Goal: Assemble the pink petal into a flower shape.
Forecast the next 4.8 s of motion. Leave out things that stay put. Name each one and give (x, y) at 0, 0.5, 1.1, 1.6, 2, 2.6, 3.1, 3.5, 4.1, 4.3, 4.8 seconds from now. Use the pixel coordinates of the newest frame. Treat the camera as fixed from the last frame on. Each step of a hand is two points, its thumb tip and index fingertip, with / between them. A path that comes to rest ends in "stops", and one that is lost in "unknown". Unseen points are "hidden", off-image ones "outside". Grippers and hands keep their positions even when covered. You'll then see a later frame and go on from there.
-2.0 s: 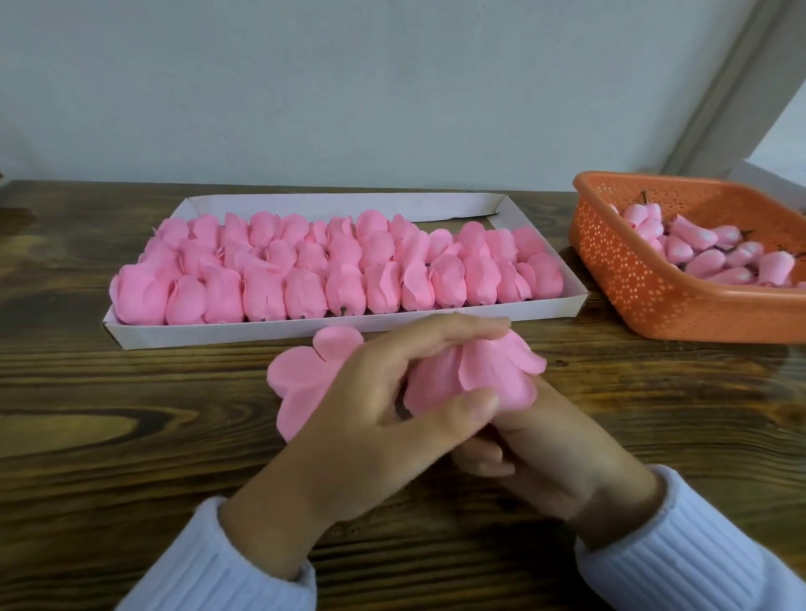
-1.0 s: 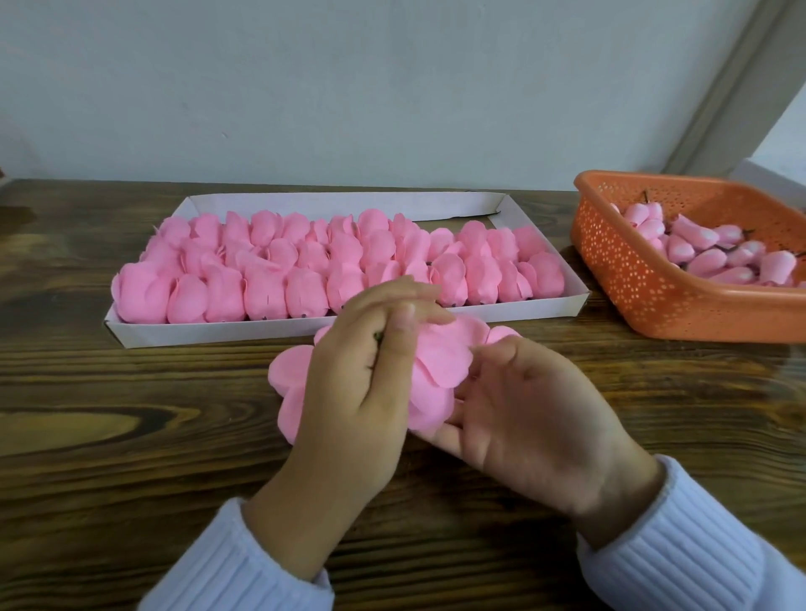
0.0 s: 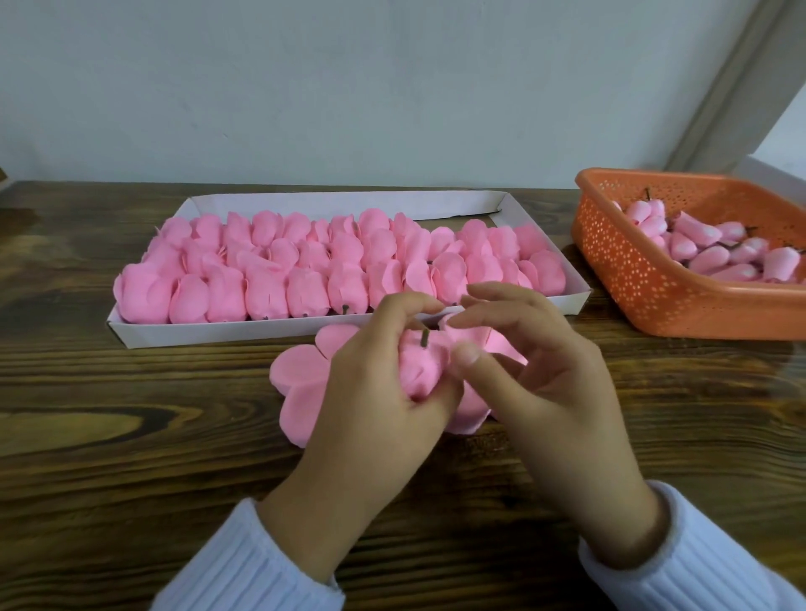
pink foam rose: (423, 363) (456, 373) (450, 389) (444, 382) (464, 314) (416, 347) (414, 346) (405, 349) (389, 344) (423, 358) (462, 391)
left hand: (467, 364)/(462, 300) (502, 400)/(475, 279) (487, 404)/(486, 289) (489, 403)/(447, 265) (489, 393)/(446, 277) (491, 367)/(500, 319) (489, 373)/(492, 334) (478, 365)/(475, 351) (469, 352)/(453, 344) (515, 411)/(485, 362) (520, 453)/(545, 397)
right hand: (446, 351)/(445, 328) (450, 352)/(451, 343) (454, 363)/(436, 364) (446, 359)/(434, 331) (479, 339)/(473, 301) (444, 342)/(384, 346) (432, 359)/(384, 366) (434, 361)/(382, 356) (456, 336)/(432, 342) (500, 331)/(472, 321) (504, 374)/(496, 383)

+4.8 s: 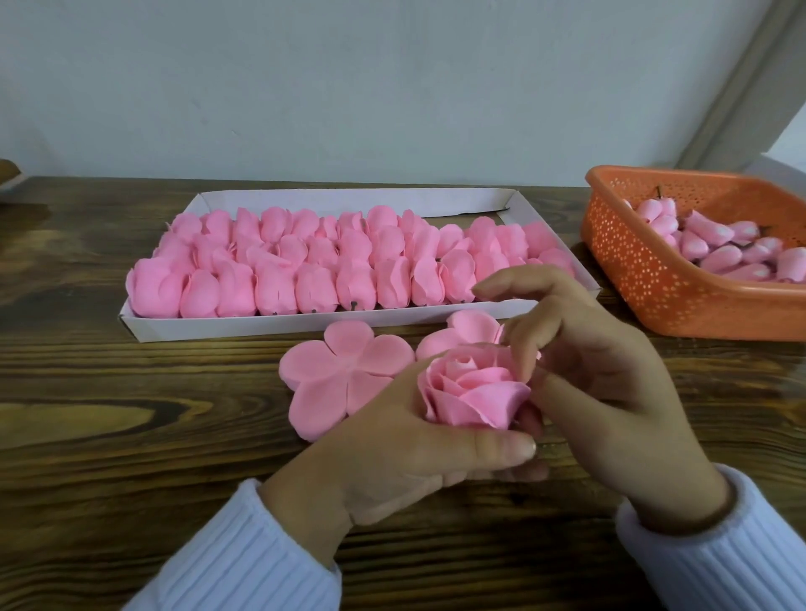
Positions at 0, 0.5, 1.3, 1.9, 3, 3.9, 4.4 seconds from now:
left hand: (531, 451)/(557, 395) (519, 400)/(551, 381) (538, 433)/(548, 397) (530, 446)/(560, 412) (518, 451)/(538, 365) (476, 367)/(528, 361) (474, 368)/(516, 351)
right hand: (515, 371)/(508, 380) (516, 381)/(527, 411) (506, 378)/(490, 374) (492, 398)/(475, 396) (474, 389)/(453, 363) (503, 386)/(497, 389) (504, 379)/(497, 382)

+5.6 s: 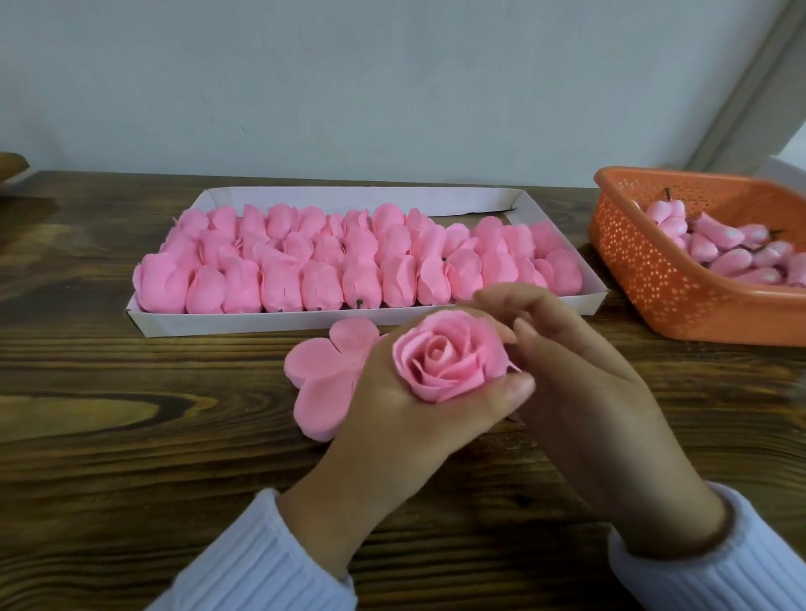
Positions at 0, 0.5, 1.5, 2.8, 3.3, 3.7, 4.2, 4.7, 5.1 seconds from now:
pink foam rose: (450, 358) (418, 332) (415, 345) (413, 355) (415, 348) (423, 352) (406, 350) (413, 352) (418, 353)
left hand: (530, 387)/(519, 360) (501, 353)/(487, 296) (505, 359)/(501, 356) (485, 339)/(500, 345) (497, 353)/(502, 355) (504, 355)/(510, 354) (483, 338)/(494, 342) (493, 345)/(498, 349) (493, 339)/(508, 343)
right hand: (489, 323)/(462, 305) (446, 386)/(447, 427) (448, 364)/(416, 359) (455, 363)/(405, 360) (443, 372)/(412, 372) (450, 355)/(413, 385) (447, 374)/(400, 345) (458, 366)/(413, 377) (461, 358)/(420, 375)

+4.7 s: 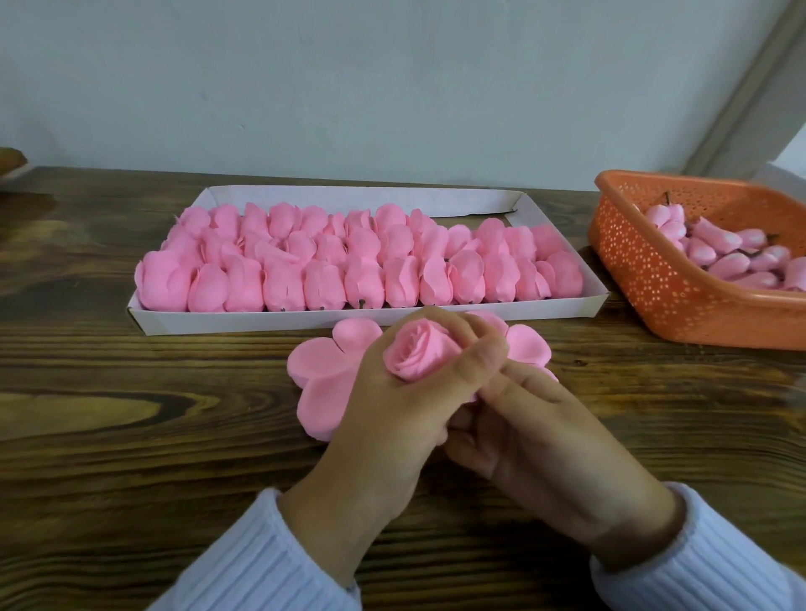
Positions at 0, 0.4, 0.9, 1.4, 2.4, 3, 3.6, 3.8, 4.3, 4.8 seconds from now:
left hand: (503, 345)/(507, 350) (503, 340)/(517, 344) (491, 332)/(496, 348) (484, 316)/(509, 333) (494, 330)/(513, 337) (492, 329)/(511, 337) (487, 329)/(514, 331) (490, 335)/(497, 358) (487, 334)/(507, 350) (482, 325)/(509, 318)
right hand: (465, 366)/(420, 377) (468, 358)/(428, 375) (454, 371)/(409, 346) (461, 363)/(413, 390) (457, 360)/(420, 388) (466, 367)/(426, 395) (459, 366)/(408, 389) (460, 368)/(406, 389) (458, 377)/(410, 357) (453, 379)/(408, 362)

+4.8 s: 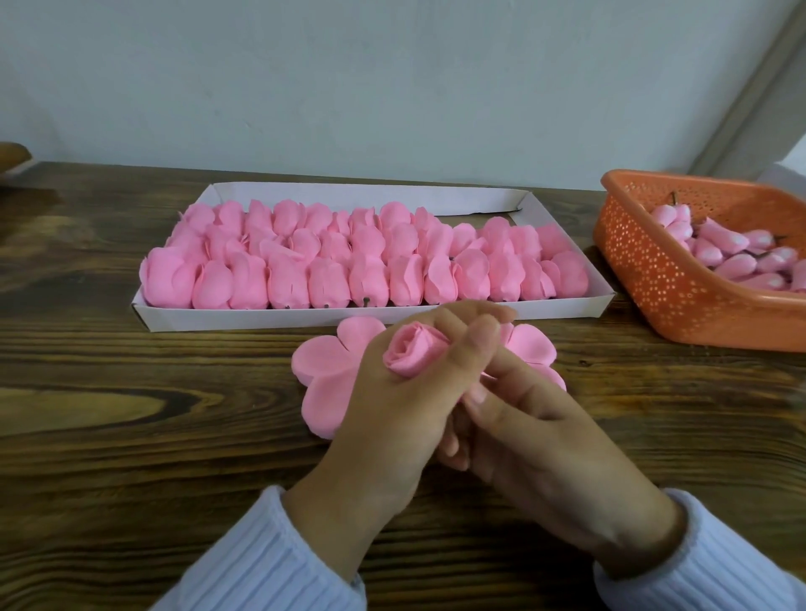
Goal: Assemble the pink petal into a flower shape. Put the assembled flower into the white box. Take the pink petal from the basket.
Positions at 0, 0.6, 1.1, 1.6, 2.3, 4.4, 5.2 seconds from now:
pink foam rose: (417, 352) (421, 354) (404, 355) (427, 148) (443, 210) (463, 219) (463, 219)
left hand: (490, 325)/(517, 318) (488, 329)/(496, 382) (480, 305)/(478, 359) (333, 293)/(370, 295) (336, 305)/(376, 303) unknown
right hand: (460, 379)/(413, 361) (440, 392)/(422, 362) (427, 397)/(423, 371) (441, 177)/(451, 184) (449, 213)/(458, 212) unknown

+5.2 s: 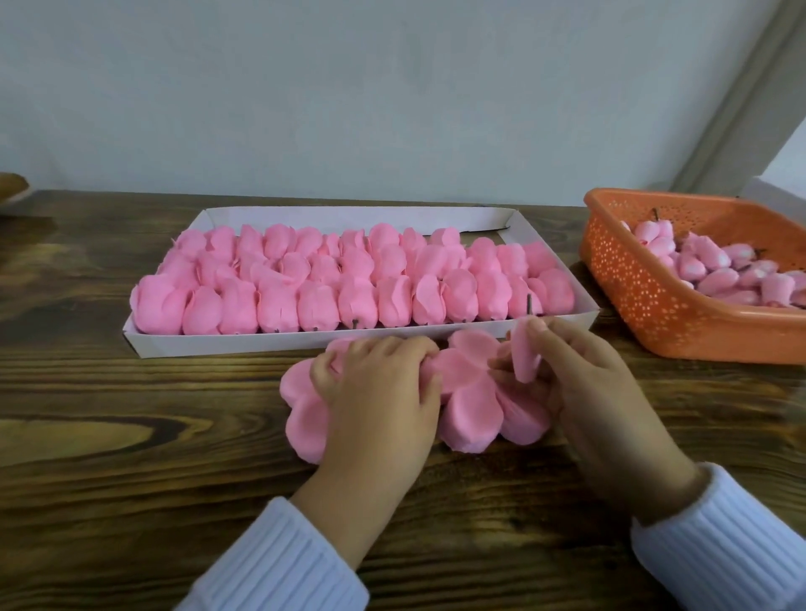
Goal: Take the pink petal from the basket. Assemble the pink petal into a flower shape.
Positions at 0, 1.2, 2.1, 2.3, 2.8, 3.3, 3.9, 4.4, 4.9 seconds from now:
pink five-lobed petal sheet: (334, 388) (472, 379) (474, 382) (476, 382) (484, 364) (464, 350) (453, 349) (495, 362) (461, 384)
pink bud with stem: (526, 349) (522, 336) (519, 337) (522, 335) (535, 331) (520, 357) (512, 376) (506, 359) (466, 386)
left hand: (434, 366)/(443, 351) (427, 352)/(445, 327) (436, 365)/(439, 365) (429, 357)/(423, 360) (443, 332)/(451, 348) (437, 321)/(445, 333) (411, 315)/(440, 312) (461, 332)/(447, 285) (534, 398)/(519, 340)
right hand: (528, 324)/(503, 346) (519, 335)/(500, 324) (518, 340)/(497, 326) (519, 337)/(498, 323) (533, 331)/(509, 317) (498, 355)/(516, 317) (486, 374)/(493, 360) (490, 383)/(473, 352) (471, 417)/(431, 396)

